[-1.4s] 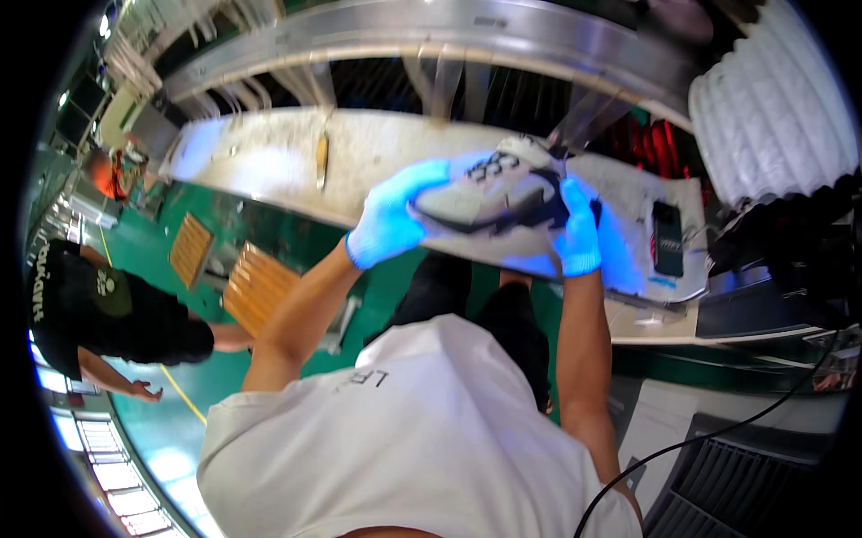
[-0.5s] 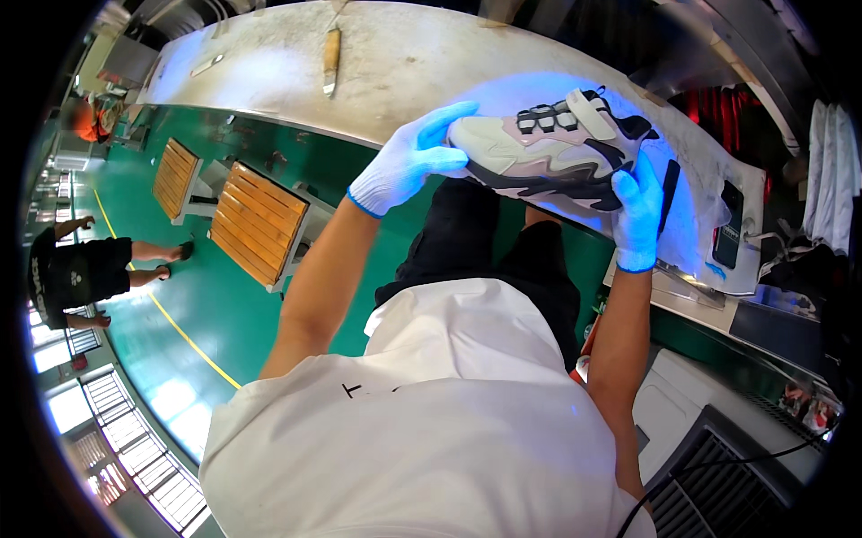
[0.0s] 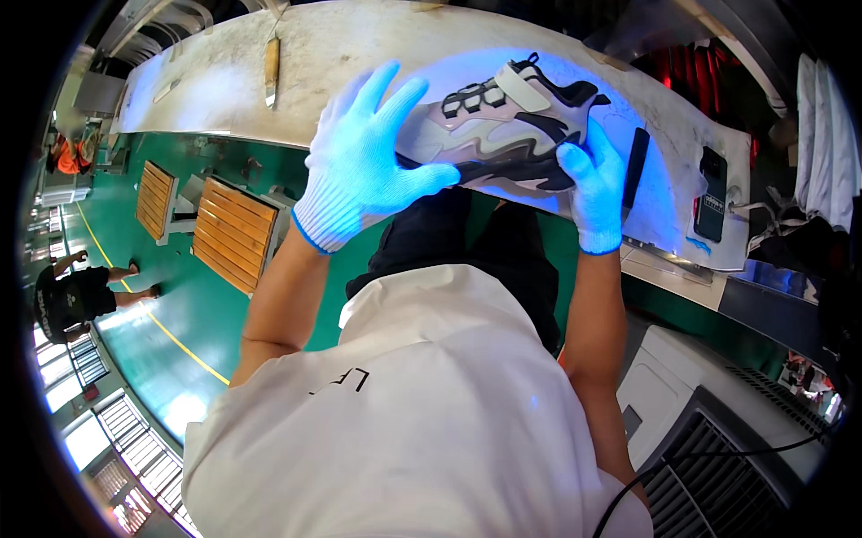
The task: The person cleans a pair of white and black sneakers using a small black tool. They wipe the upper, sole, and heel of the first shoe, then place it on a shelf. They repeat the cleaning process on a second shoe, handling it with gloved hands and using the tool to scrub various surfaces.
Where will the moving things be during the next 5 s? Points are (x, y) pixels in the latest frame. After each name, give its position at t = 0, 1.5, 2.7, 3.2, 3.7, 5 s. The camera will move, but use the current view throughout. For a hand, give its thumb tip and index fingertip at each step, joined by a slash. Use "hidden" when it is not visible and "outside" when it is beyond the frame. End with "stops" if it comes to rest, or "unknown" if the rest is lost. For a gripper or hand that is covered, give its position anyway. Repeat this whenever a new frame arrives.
white and black sneaker: (498, 132) (448, 150) (414, 149) (441, 169) (454, 173) (479, 164)
left hand: (452, 178)/(418, 82) (412, 194)/(393, 96) (452, 214)/(339, 121) (467, 239)/(394, 138) (471, 231)/(413, 161) (484, 231)/(474, 186)
right hand: (560, 145)/(562, 113) (455, 221)/(488, 149) (419, 268)/(473, 145) (461, 265)/(493, 161) (465, 256)/(502, 167) (477, 255)/(518, 178)

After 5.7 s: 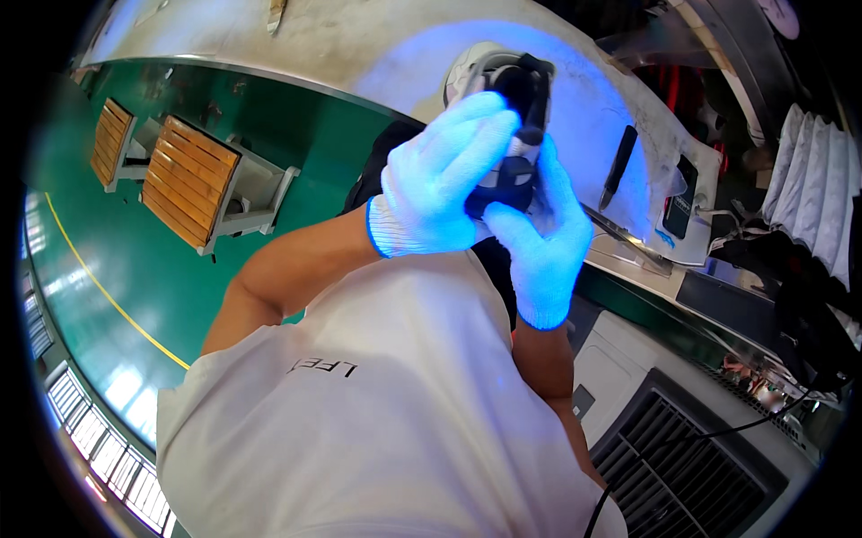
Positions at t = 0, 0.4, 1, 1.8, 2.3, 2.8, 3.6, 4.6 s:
white and black sneaker: (508, 124) (482, 128) (443, 123) (469, 138) (488, 86) (494, 106) (402, 129) (386, 133)
small black scraper tool: (617, 165) (617, 165) (617, 165) (617, 165) (617, 165) (609, 141) (464, 112) (445, 116)
left hand: (502, 186)/(513, 119) (487, 186)/(466, 125) (462, 206)/(431, 101) (469, 203)/(459, 121) (488, 164)/(537, 98) (464, 130)/(479, 92) (405, 157)/(397, 134) (406, 167)/(407, 143)
right hand: (491, 211)/(536, 137) (480, 217)/(523, 141) (473, 208)/(499, 131) (471, 212)/(496, 145) (517, 144)/(494, 98) (598, 124)/(628, 113) (460, 61)/(439, 68) (419, 73)/(417, 83)

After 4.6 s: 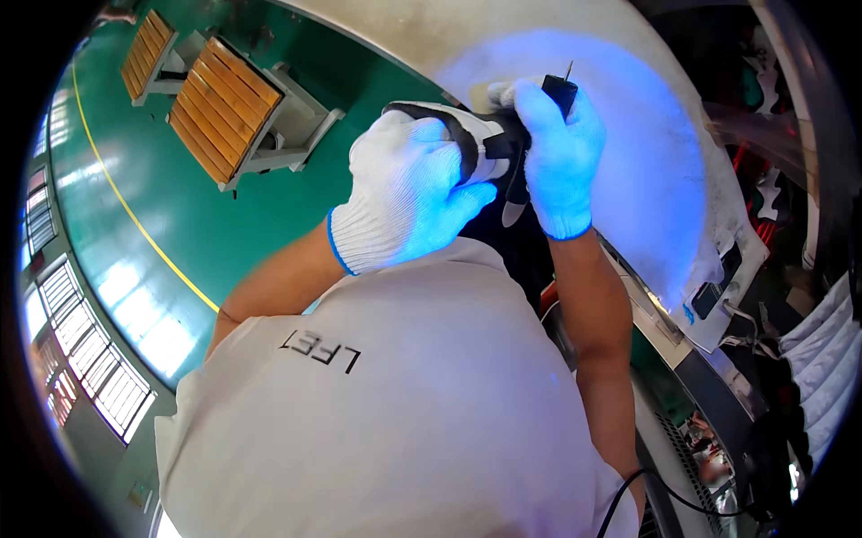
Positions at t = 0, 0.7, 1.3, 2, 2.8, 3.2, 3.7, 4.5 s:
white and black sneaker: (465, 141) (458, 140) (453, 143) (447, 152) (447, 157) (475, 122) (482, 125) (466, 119)
small black scraper tool: (537, 148) (532, 145) (530, 150) (533, 160) (533, 157) (584, 166) (588, 159) (575, 155)
left hand: (476, 187)/(485, 162) (469, 193)/(487, 160) (475, 199)/(491, 157) (483, 185)/(500, 167) (472, 223)/(494, 195) (499, 186)/(517, 172) (510, 204)/(539, 179) (495, 193)/(525, 179)
right hand: (522, 85)/(514, 92) (506, 96)/(505, 100) (511, 98)/(505, 98) (535, 102)/(515, 94) (515, 110)/(506, 102) (586, 96)/(565, 105) (572, 97)/(553, 100) (541, 88)/(520, 89)

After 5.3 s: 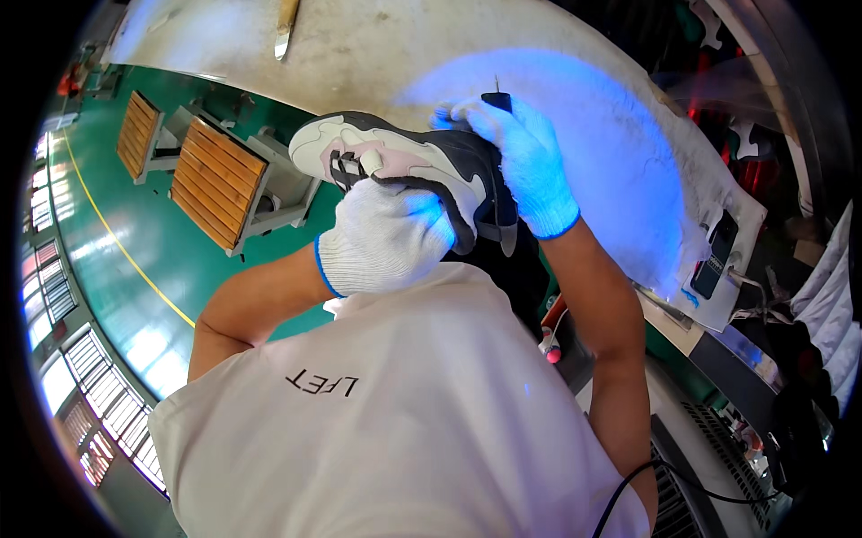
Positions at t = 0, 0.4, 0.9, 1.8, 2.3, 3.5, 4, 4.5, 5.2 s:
white and black sneaker: (401, 161) (402, 160) (406, 162) (401, 154) (530, 160) (500, 217) (508, 213) (593, 82) (535, 120)
small black scraper tool: (502, 172) (502, 171) (505, 168) (501, 168) hidden (637, 192) stops
left hand: (438, 223)/(458, 209) (445, 220)/(458, 205) (450, 220)/(473, 192) (444, 217)/(465, 198) (490, 217)/(481, 162) (482, 331)/(471, 259) (481, 313)/(472, 266) (463, 211)/outside (486, 188)/(455, 75)
right hand: (472, 105)/(451, 114) (470, 103)/(445, 106) (475, 98)/(454, 112) (468, 114)/(457, 111) (601, 249)/(653, 136) (487, 284)/(588, 233) (484, 286)/(580, 236) (514, 174)/(668, 146) (529, 169)/(626, 96)

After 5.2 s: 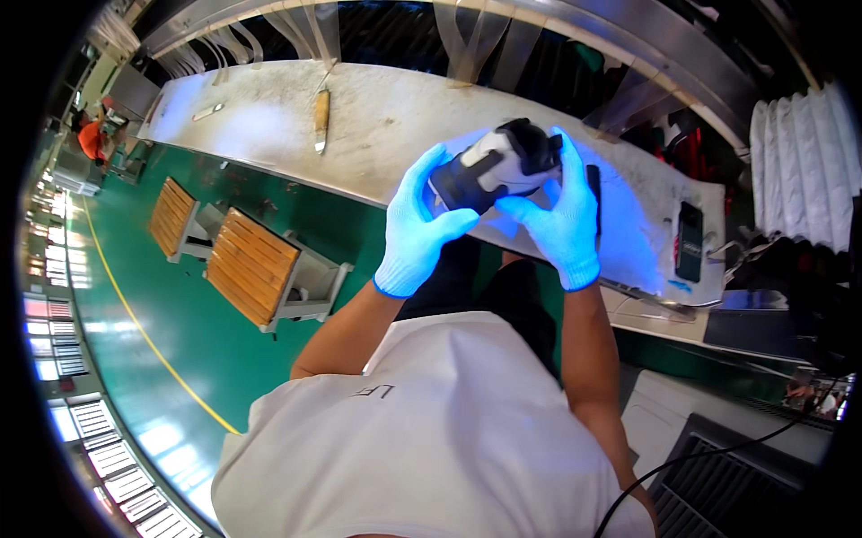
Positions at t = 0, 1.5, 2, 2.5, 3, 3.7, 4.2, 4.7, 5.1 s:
white and black sneaker: (496, 165) (460, 202) (448, 192) (449, 193) (451, 192) (479, 169) (426, 130) (416, 131) (416, 131)
white and black sneaker: outside outside outside outside outside outside outside outside (587, 104)
left hand: (473, 214)/(443, 149) (415, 245)/(424, 203) (407, 238)/(413, 196) (408, 238)/(411, 200) (419, 238)/(409, 198) (484, 206)/(514, 168) (424, 168)/(432, 143) (474, 278)/(468, 246) (496, 234)/(503, 160)
right hand: (500, 199)/(551, 133) (456, 244)/(479, 169) (447, 224)/(465, 151) (447, 222)/(462, 152) (451, 224)/(463, 156) (565, 190)/(593, 166) (636, 37)/(679, 20) outside (628, 198)/(662, 176)

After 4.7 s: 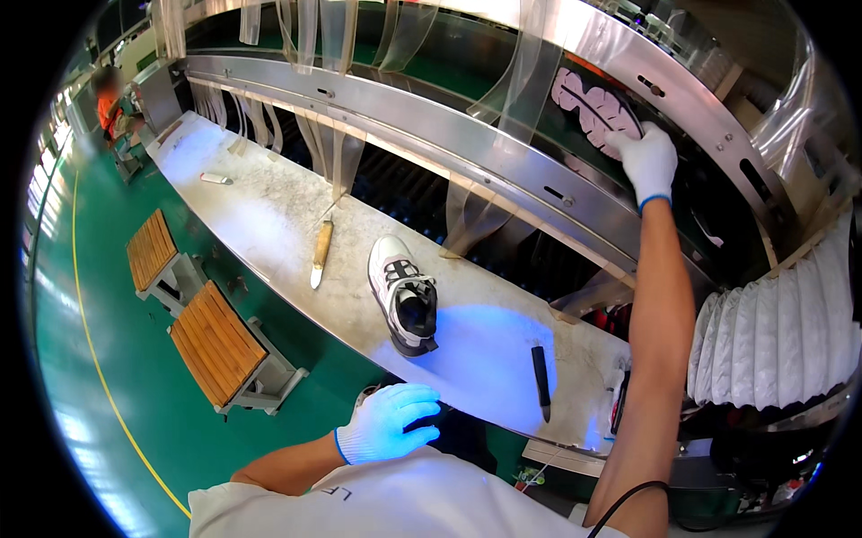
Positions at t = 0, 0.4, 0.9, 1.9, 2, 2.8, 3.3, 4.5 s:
white and black sneaker: (595, 110) (556, 331) (456, 386) (475, 435) (474, 435) (491, 377) (485, 376) (465, 360)
small black scraper tool: (541, 382) (541, 382) (541, 382) (541, 382) (541, 382) (543, 380) (526, 420) (515, 397)
left hand: (435, 433)/(434, 410) (461, 410)/(475, 342) (450, 423)/(417, 367) (466, 452)/(475, 424) (468, 454)/(477, 425) (472, 413)/(506, 386) (464, 425)/(470, 410) (455, 426)/(457, 412)
right hand: (610, 137)/(630, 133) (574, 387)/(604, 376) (487, 425)/(533, 385) (462, 482)/(500, 422) (465, 480)/(501, 421) (534, 389)/(553, 363) (530, 388)/(521, 385) (512, 370)/(499, 365)

